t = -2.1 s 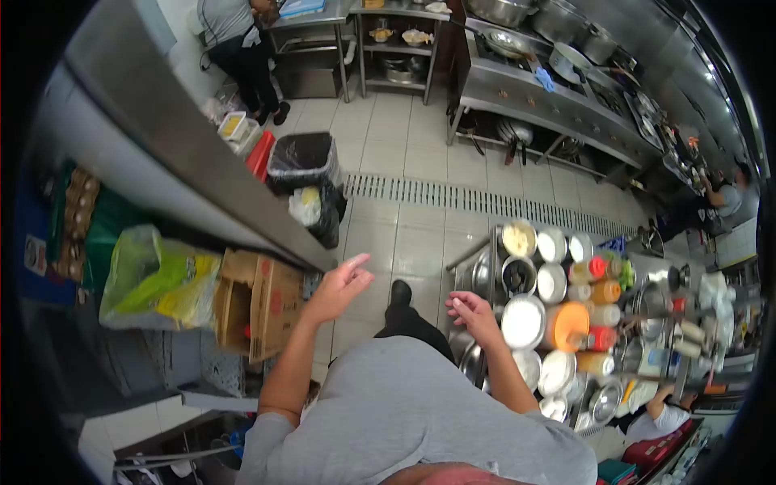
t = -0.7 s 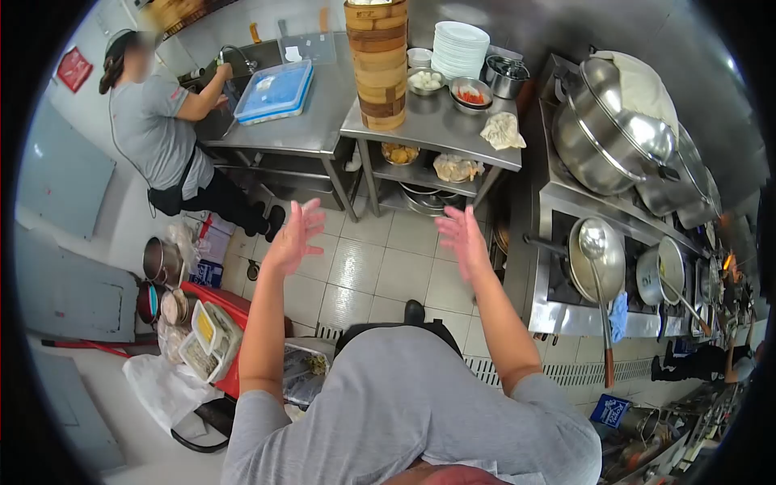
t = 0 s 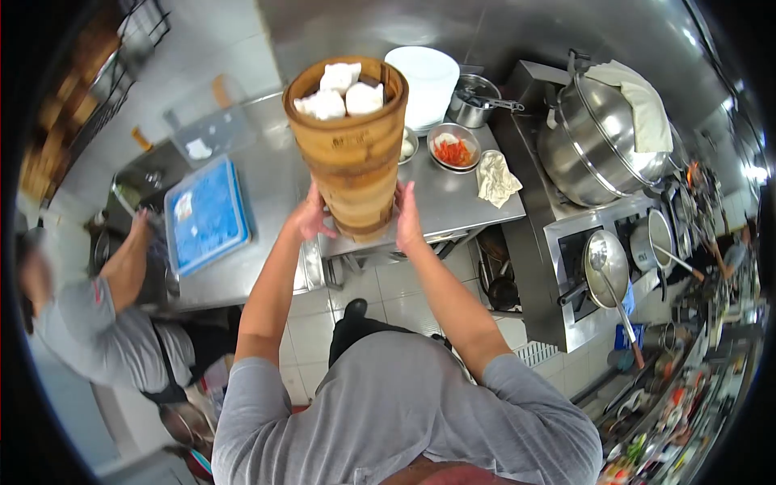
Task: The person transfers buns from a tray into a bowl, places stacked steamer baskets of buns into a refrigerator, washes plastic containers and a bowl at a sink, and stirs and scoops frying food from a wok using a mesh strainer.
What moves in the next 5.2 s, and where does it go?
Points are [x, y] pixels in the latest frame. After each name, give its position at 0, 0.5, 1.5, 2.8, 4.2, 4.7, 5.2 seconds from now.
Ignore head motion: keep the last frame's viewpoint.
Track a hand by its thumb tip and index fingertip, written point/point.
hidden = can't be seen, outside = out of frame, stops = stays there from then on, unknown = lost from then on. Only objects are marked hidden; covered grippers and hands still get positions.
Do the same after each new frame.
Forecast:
stack of bamboo steamer baskets: [349, 131] [361, 117] [639, 457] hidden hidden hidden hidden
stack of bamboo steamer baskets: [359, 201] [361, 186] [580, 439] outside hidden hidden hidden
single bamboo steamer basket: [363, 232] [358, 219] [548, 435] outside outside outside outside
left hand: [314, 174]/[337, 188] [324, 157]/[353, 178] [597, 442]/[586, 442] outside unknown
right hand: [414, 184]/[393, 179] [409, 173]/[387, 167] [591, 476]/[594, 459] outside unknown

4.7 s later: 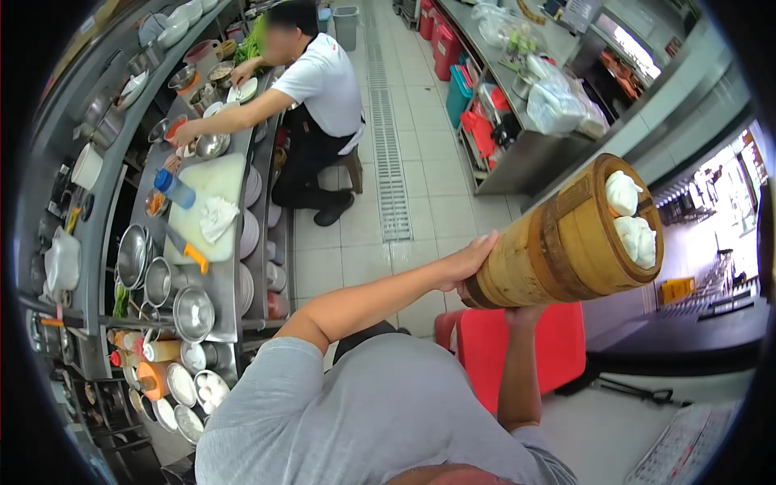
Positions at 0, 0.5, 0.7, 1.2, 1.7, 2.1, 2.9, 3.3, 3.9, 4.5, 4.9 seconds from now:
stack of bamboo steamer baskets: [588, 233] [529, 48] [512, 18] outside outside outside outside outside outside outside outside
stack of bamboo steamer baskets: [509, 267] [485, 72] [478, 38] outside outside outside outside outside outside outside outside
single bamboo steamer basket: [470, 289] [464, 85] [462, 47] outside outside outside outside outside outside outside outside
left hand: [496, 228]/[502, 242] [467, 37]/[476, 60] [464, 9]/[472, 28] outside outside outside outside outside outside outside outside
right hand: [548, 280]/[537, 261] [513, 82]/[507, 82] [505, 45]/[498, 48] outside outside outside outside outside outside outside outside

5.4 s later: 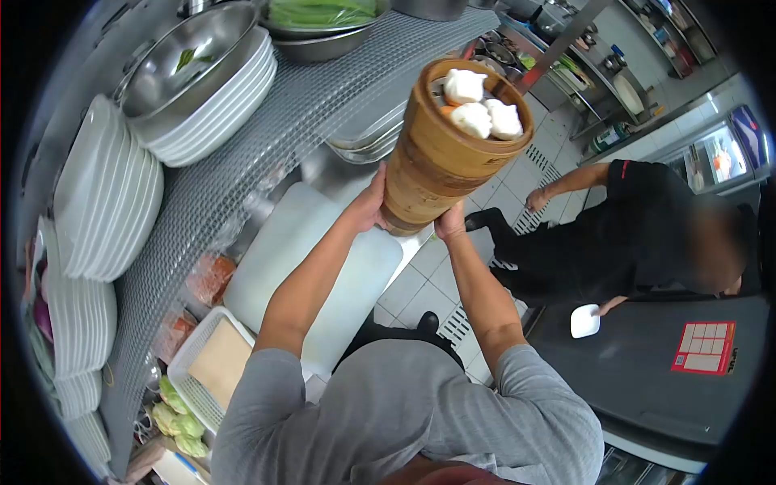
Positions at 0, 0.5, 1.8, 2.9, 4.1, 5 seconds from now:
stack of bamboo steamer baskets: [458, 131] [426, 125] hidden hidden [500, 134] [736, 319]
stack of bamboo steamer baskets: [416, 196] [396, 196] hidden hidden [348, 177] [348, 177]
single bamboo steamer basket: [400, 226] [397, 212] hidden hidden [365, 201] [365, 201]
gray refrigerator door: [655, 370] [655, 370] [659, 350] [700, 197] stops
left hand: [379, 161]/[397, 177] [369, 153]/[385, 167] [643, 256]/[636, 254] [674, 267]/[671, 265] [580, 229]/[519, 240] [734, 309]/[724, 358]
right hand: [457, 179]/[437, 170] [451, 171]/[432, 163] [671, 374]/[664, 389] [710, 337]/[713, 344] [533, 179]/[512, 101] [707, 309]/[723, 299]

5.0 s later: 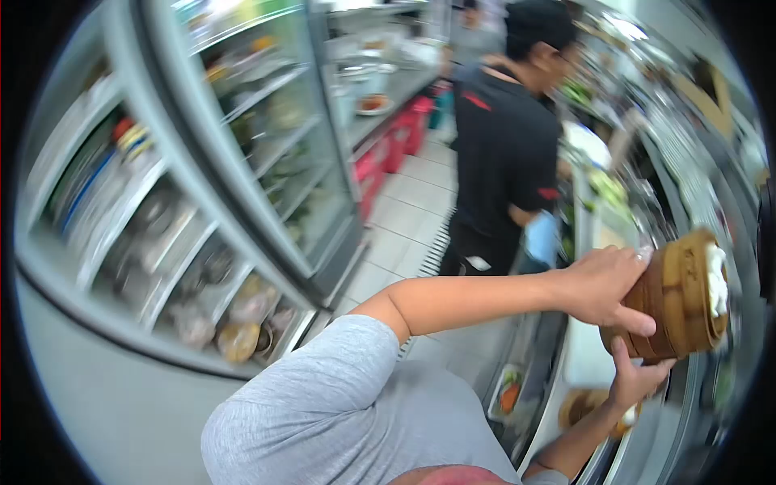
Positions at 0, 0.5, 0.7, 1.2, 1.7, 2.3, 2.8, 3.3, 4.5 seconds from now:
stack of bamboo steamer baskets: [667, 301] [81, 149] [69, 186] [62, 246] [63, 257] [66, 250] hidden hidden [71, 251]
stack of bamboo steamer baskets: [600, 412] [600, 412] [600, 412] [600, 412] [600, 412] [600, 412] [600, 412] [600, 412] [573, 314]
left hand: [641, 328]/[637, 259] [70, 211]/[78, 195] [54, 234]/[54, 224] [52, 262]/[51, 261] [57, 260]/[48, 273] [59, 254]/[49, 267] [147, 203]/[141, 188] [589, 317]/[596, 306] [498, 390]/[494, 333]
right hand: [622, 335]/[672, 320] [85, 227]/[94, 156] [63, 248]/[66, 199] [63, 271]/[60, 238] [66, 248]/[58, 230] [67, 253]/[62, 234] [194, 223]/[192, 200] [579, 362]/[597, 374] [494, 390]/[542, 360]

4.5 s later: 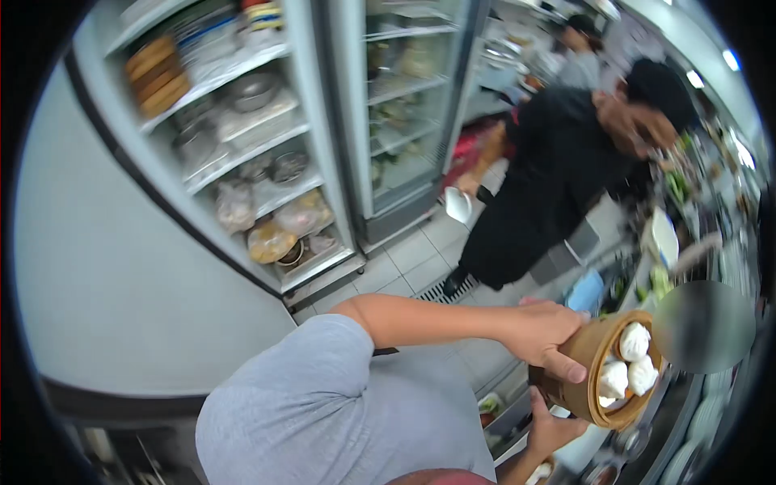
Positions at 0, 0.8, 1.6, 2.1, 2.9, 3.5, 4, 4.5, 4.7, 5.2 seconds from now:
stack of bamboo steamer baskets: [600, 370] [194, 45] [211, 23] hidden hidden [259, 84] stops
single bamboo steamer basket: [541, 470] hidden hidden hidden [572, 425] [563, 435] [521, 270] [412, 226] [371, 231] [271, 213]
left hand: [578, 385]/[577, 335] [161, 50]/[163, 58] [223, 26]/[207, 21] [373, 59]/[384, 59] [488, 208]/[493, 208] [455, 262]/[450, 253] [370, 261]/[359, 270] [342, 305]/[337, 310] [359, 350]/[353, 354] [373, 389]/[370, 395]
right hand: [537, 393]/[590, 385] [173, 74]/[185, 48] [218, 33]/[240, 8] [399, 48]/[408, 43] [558, 417]/[561, 431] [547, 439]/[553, 442] [519, 290]/[525, 281] [428, 235]/[427, 224] [390, 240]/[389, 229] [276, 226]/[278, 215]

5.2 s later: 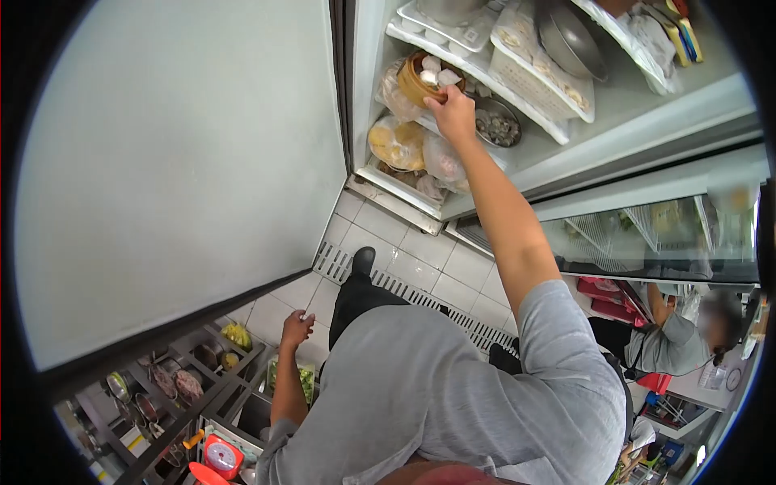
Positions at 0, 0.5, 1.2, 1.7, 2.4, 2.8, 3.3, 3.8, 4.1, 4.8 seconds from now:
single bamboo steamer basket: [430, 80] [420, 69] [426, 51] [426, 51] hidden hidden hidden hidden hidden hidden
gray refrigerator door: [176, 170] [176, 170] [296, 115] [523, 153] [616, 109] hidden hidden hidden hidden hidden
left hand: [313, 315]/[305, 313] [276, 297]/[274, 294] [310, 282]/[308, 282] [468, 263]/[459, 261] [605, 249]/[597, 246] [670, 287]/[667, 286] [686, 357]/[683, 359] [689, 357]/[687, 360] [686, 357]/[684, 358] [674, 400]/[675, 398]
right hand: [428, 101]/[442, 94] [422, 75]/[432, 64] [475, 306]/[478, 306] [515, 358]/[515, 357] [586, 282]/[585, 285] [624, 278]/[621, 279] [634, 314]/[632, 314] [634, 347]/[631, 348] [635, 364]/[631, 367] [667, 404]/[665, 404]

